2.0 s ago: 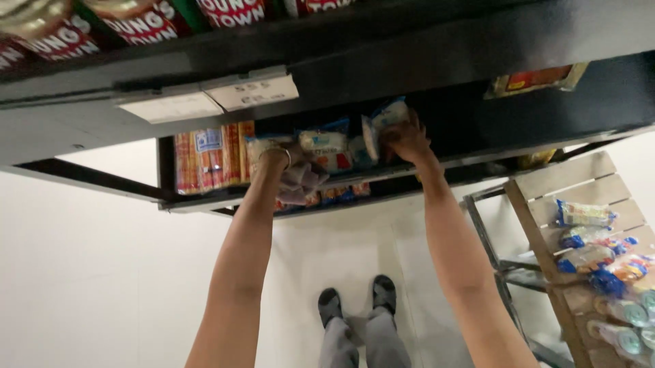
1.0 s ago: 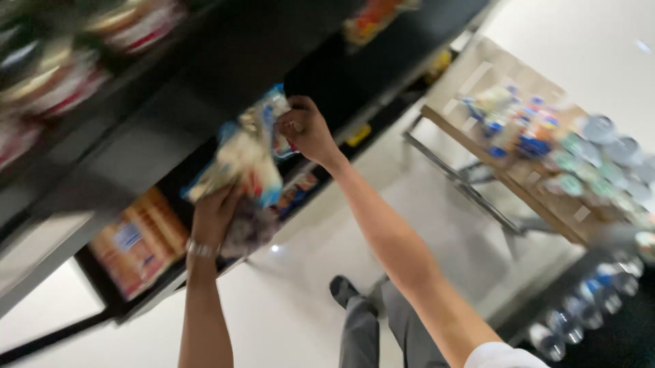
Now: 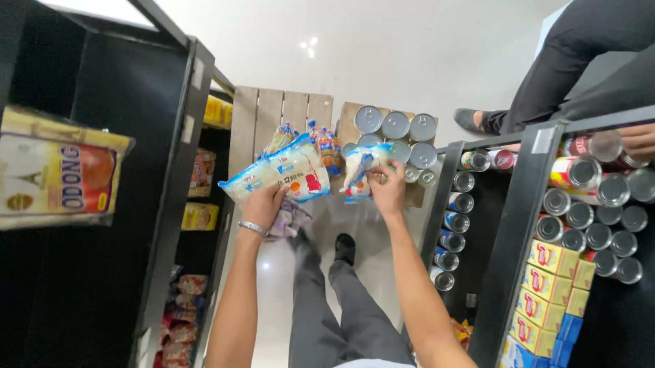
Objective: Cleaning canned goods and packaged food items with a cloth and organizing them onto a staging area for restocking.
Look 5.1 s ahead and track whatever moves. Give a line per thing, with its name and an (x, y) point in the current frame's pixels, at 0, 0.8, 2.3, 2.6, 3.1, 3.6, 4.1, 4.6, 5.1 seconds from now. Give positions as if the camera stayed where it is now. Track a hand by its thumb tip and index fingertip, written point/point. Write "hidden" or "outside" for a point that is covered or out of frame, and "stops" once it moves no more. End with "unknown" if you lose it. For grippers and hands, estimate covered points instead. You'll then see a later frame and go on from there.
purple cleaning cloth: (290, 220) (303, 164) (350, 153) (336, 180) (311, 290) outside outside outside outside
bunch of blue-and-white noodle bags: (278, 175) (305, 133) (239, 123) stops
single blue-and-white noodle bag: (363, 170) (347, 122) (345, 93) stops
left hand: (286, 190)/(278, 200) (308, 141)/(301, 146) (343, 160)/(346, 151) (354, 193)/(326, 156) (282, 291)/(295, 280) outside outside outside outside
right hand: (367, 175)/(371, 172) (350, 131)/(352, 129) (352, 148)/(352, 145) (350, 167)/(338, 169) (302, 321)/(299, 271) outside outside outside outside

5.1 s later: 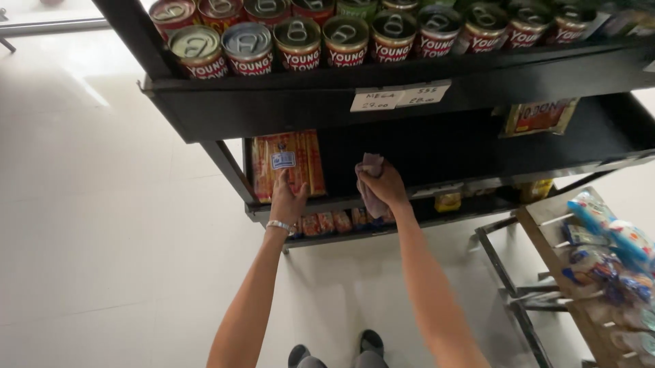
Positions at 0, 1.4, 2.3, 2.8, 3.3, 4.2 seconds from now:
purple cleaning cloth: (372, 184) (380, 178) outside outside (613, 332) (617, 313)
orange-and-red noodle pack: (288, 164) (334, 169) (571, 349) outside (611, 293) (584, 276)
small white noodle packet: hidden hidden (526, 365) outside (580, 276) (580, 268)
left hand: (306, 185)/(286, 170) (374, 155)/(358, 151) outside outside (628, 293)/(621, 283) (589, 268)/(597, 245)
right hand: (359, 176)/(370, 170) (372, 153)/(379, 152) outside outside (647, 319)/(624, 315) (635, 299)/(627, 312)

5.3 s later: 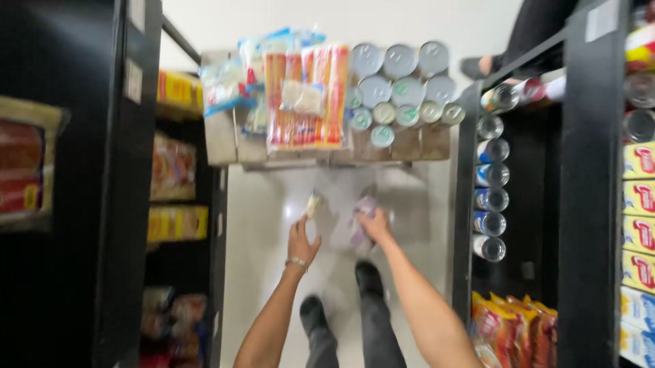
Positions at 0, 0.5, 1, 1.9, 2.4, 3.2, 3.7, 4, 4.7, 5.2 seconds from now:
purple cleaning cloth: (362, 222) (356, 243) (348, 235) (353, 248) (335, 241) (292, 233) (293, 220) (233, 334) outside outside
small blue-ended snack packet: (313, 205) (313, 205) (300, 216) (318, 222) (316, 219) (253, 181) (254, 167) stops
left hand: (318, 236)/(305, 215) (318, 239)/(316, 225) (316, 237)/(318, 230) (335, 226)/(325, 215) (320, 222)/(316, 218) (252, 183)/(240, 175) (250, 218)/(248, 212) (237, 367)/(212, 297) outside outside
right hand: (355, 212)/(366, 209) (347, 239)/(353, 228) (342, 233)/(349, 227) (345, 242)/(353, 231) (325, 231)/(332, 220) (276, 224)/(283, 202) (284, 216)/(295, 190) (218, 330)/(221, 290) outside outside

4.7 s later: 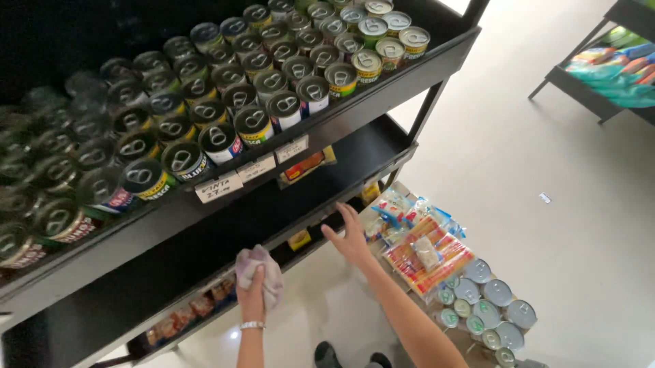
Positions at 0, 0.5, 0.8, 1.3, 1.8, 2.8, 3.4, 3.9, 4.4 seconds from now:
purple cleaning cloth: (259, 274) (284, 173) (281, 150) (288, 146) (296, 144) (464, 218) (468, 252) (522, 286) (501, 327)
yellow Odong noodle pack: (307, 166) (307, 166) (307, 125) (306, 129) (316, 134) (488, 244) (486, 248) (513, 238) (513, 238)
left hand: (263, 272)/(257, 263) (289, 163)/(276, 165) (292, 139)/(273, 141) (298, 130)/(281, 131) (301, 128)/(283, 130) (471, 218)/(462, 208) (470, 256)/(469, 240) (526, 278)/(520, 282) (476, 307)/(463, 286)
right hand: (325, 230)/(338, 206) (326, 154)/(343, 128) (322, 129)/(342, 104) (318, 120)/(337, 106) (320, 128)/(326, 119) (503, 250)/(506, 250) (487, 262)/(497, 272) (504, 293)/(526, 288) (511, 331)/(516, 335)

